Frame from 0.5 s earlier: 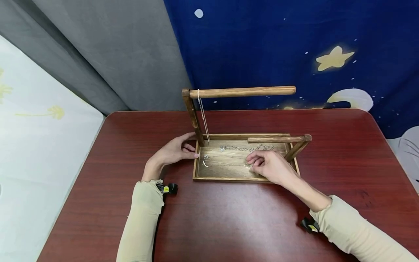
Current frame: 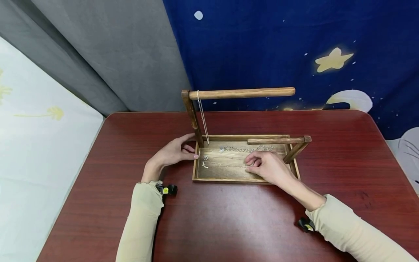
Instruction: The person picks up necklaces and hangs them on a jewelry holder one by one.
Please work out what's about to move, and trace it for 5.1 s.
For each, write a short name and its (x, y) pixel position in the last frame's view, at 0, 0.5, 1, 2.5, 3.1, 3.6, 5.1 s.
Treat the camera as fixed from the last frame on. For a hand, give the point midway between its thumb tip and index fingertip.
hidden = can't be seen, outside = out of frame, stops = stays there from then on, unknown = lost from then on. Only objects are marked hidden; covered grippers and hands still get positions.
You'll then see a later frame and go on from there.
thin necklace with curved bar pendant: (237, 167) (237, 167) (237, 167) (243, 165) (246, 166) (251, 166) (288, 160)
right hand: (241, 167) (241, 167) (241, 168) (243, 163) (244, 164) (248, 163) (284, 149)

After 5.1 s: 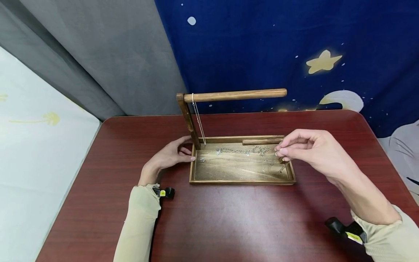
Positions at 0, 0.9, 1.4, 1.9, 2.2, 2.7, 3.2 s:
thin necklace with curved bar pendant: (281, 159) (298, 154) (305, 147) (309, 141) (311, 131) (307, 125) (300, 120)
right hand: (277, 149) (301, 143) (314, 136) (319, 127) (320, 122) (318, 114) (310, 106)

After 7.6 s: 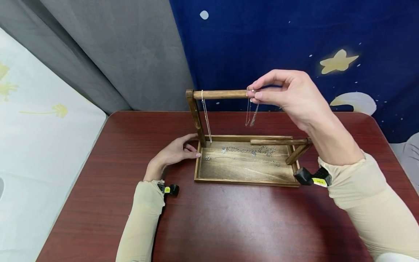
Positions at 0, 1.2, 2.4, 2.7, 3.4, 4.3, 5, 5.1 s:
thin necklace with curved bar pendant: (251, 111) (226, 108) (221, 112) (219, 113) (222, 117) (228, 124) (222, 113) (222, 113)
right hand: (249, 90) (222, 93) (220, 101) (224, 105) (233, 111) (250, 127) (256, 134) (258, 135)

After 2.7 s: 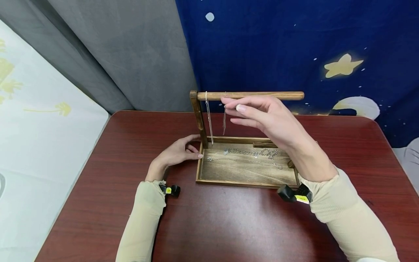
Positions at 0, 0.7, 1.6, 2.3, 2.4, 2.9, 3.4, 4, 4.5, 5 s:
thin necklace with curved bar pendant: (225, 115) (228, 119) (233, 126) (227, 115) stops
right hand: (228, 107) (237, 113) (254, 129) (260, 137) (262, 138) (270, 145) (273, 150) (271, 159) (269, 164) (266, 166)

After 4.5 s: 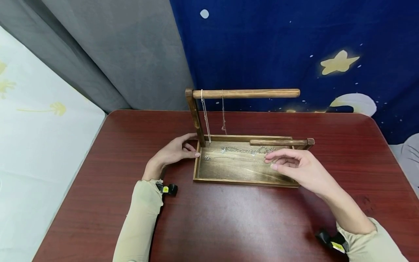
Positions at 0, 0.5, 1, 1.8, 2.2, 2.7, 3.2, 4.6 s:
right hand: (266, 162) (262, 164) (256, 162) (254, 161) (254, 160) (253, 162) (253, 162) (251, 168)

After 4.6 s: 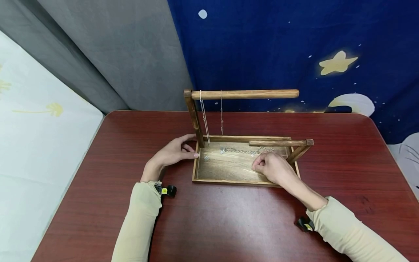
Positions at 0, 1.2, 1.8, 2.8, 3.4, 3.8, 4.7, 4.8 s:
thin necklace with small round pendant: (238, 160) (243, 166) (245, 168) (248, 168) (251, 168) (258, 167) (267, 164) (268, 164)
right hand: (250, 168) (252, 166) (251, 165) (251, 168) (256, 164) (260, 161) (268, 157) (270, 157)

